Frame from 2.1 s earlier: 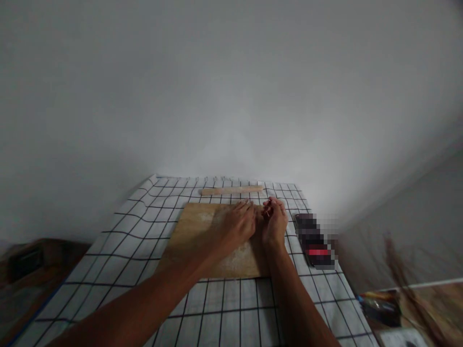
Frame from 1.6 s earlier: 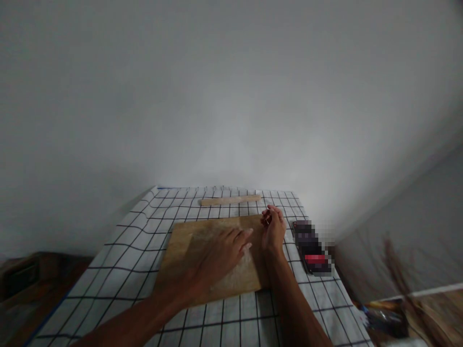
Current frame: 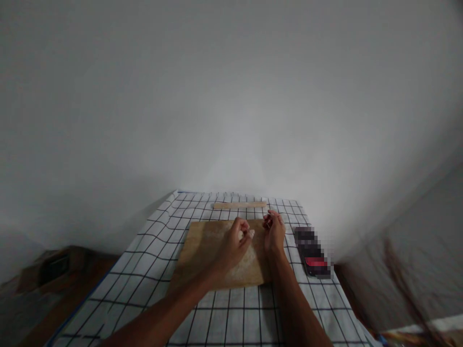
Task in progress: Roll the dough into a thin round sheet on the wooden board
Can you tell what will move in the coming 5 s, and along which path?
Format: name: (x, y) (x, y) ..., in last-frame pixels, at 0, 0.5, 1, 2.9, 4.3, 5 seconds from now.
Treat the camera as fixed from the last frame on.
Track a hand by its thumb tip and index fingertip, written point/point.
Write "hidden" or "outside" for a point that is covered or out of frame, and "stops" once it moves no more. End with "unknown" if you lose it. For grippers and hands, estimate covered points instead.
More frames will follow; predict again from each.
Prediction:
lump of pale dough: (242, 238) (240, 252) (241, 241) hidden hidden (238, 238)
left hand: (249, 231)/(250, 230) (244, 234)/(250, 226) (245, 249)/(247, 234) (228, 218)/(232, 214) stops
right hand: (272, 213)/(271, 212) (273, 214)/(270, 212) (270, 213)/(268, 213) (236, 219)/(239, 230) (237, 236)/(242, 234) (238, 228)/(249, 230)

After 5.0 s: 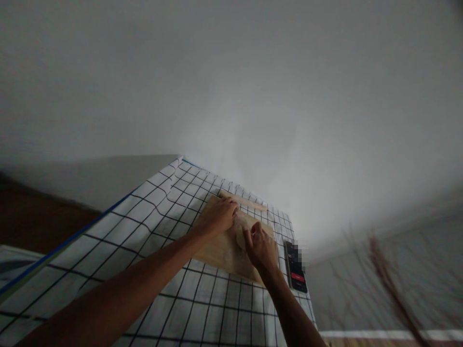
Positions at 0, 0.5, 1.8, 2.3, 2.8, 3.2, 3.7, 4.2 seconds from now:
left hand: (236, 214)/(240, 213) (235, 214)/(239, 213) (237, 214)/(239, 214) (236, 215)/(239, 214) (236, 214)/(240, 212) (260, 227)/(257, 228) (252, 236)/(248, 232) (251, 236)/(248, 233)
right hand: (247, 229)/(252, 233) (243, 234)/(245, 235) (246, 220)/(251, 216) unknown

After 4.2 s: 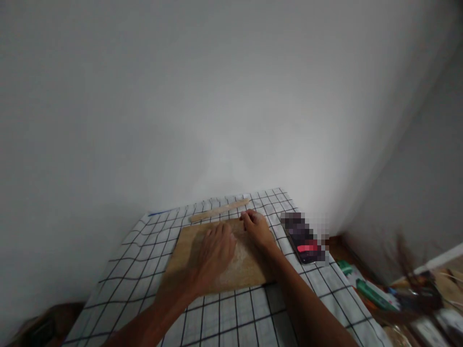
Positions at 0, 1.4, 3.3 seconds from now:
lump of pale dough: hidden (218, 248) (228, 237)
left hand: (232, 238)/(233, 236) (223, 248)/(224, 244) (234, 237)/(232, 229)

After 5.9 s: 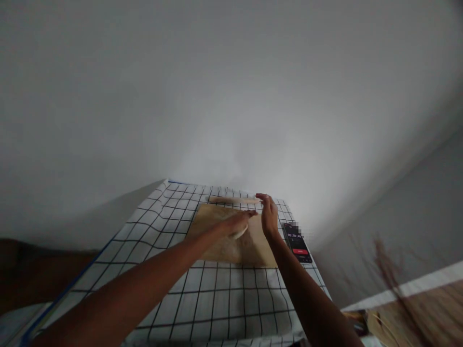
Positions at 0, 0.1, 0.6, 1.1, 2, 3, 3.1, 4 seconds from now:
lump of pale dough: hidden hidden (237, 235) (241, 229) (240, 225) (240, 225) (239, 224) (245, 224)
right hand: (266, 198)/(255, 198) (267, 198)/(256, 200) (259, 204)/(252, 210) (259, 207)/(253, 213) (269, 204)/(262, 206) (262, 207)/(258, 209) (257, 209)/(253, 209) (269, 205)/(264, 204)

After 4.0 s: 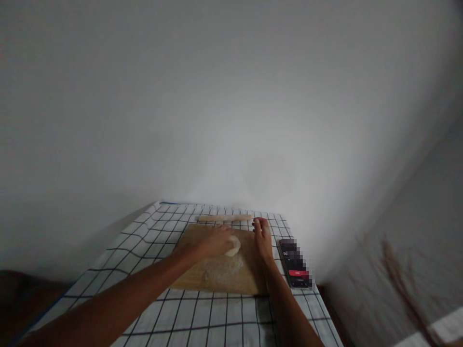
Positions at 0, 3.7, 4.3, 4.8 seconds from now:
lump of pale dough: (232, 246) (207, 240) (207, 235) (209, 225)
left hand: (237, 242)/(237, 233) (213, 221)/(213, 230) (213, 219)/(213, 222) (210, 217)/(216, 217)
right hand: (258, 222)/(254, 220) (238, 233)/(233, 227) stops

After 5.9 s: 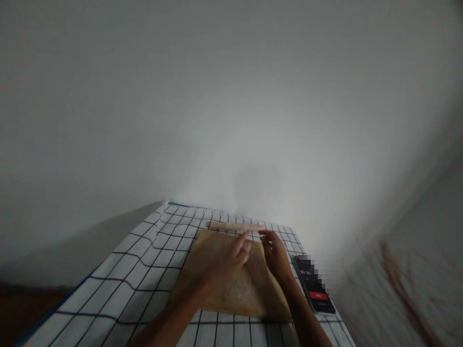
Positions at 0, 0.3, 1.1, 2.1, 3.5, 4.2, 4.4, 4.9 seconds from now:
lump of pale dough: (245, 249) (242, 254) (249, 244) (239, 263) stops
wooden rolling pin: (237, 227) (237, 227) (275, 222) (290, 225) (266, 229) (236, 259) (236, 263) (239, 278)
left hand: (248, 244)/(251, 233) (248, 255)/(251, 244) (246, 256)/(256, 239) (265, 237)/(264, 231) unknown
right hand: (265, 237)/(258, 234) (255, 230)/(249, 220) (277, 235)/(272, 239) (289, 236)/(286, 235) (266, 246)/(268, 250) (253, 248)/(256, 263) (254, 249)/(253, 255) (258, 269)/(250, 262)

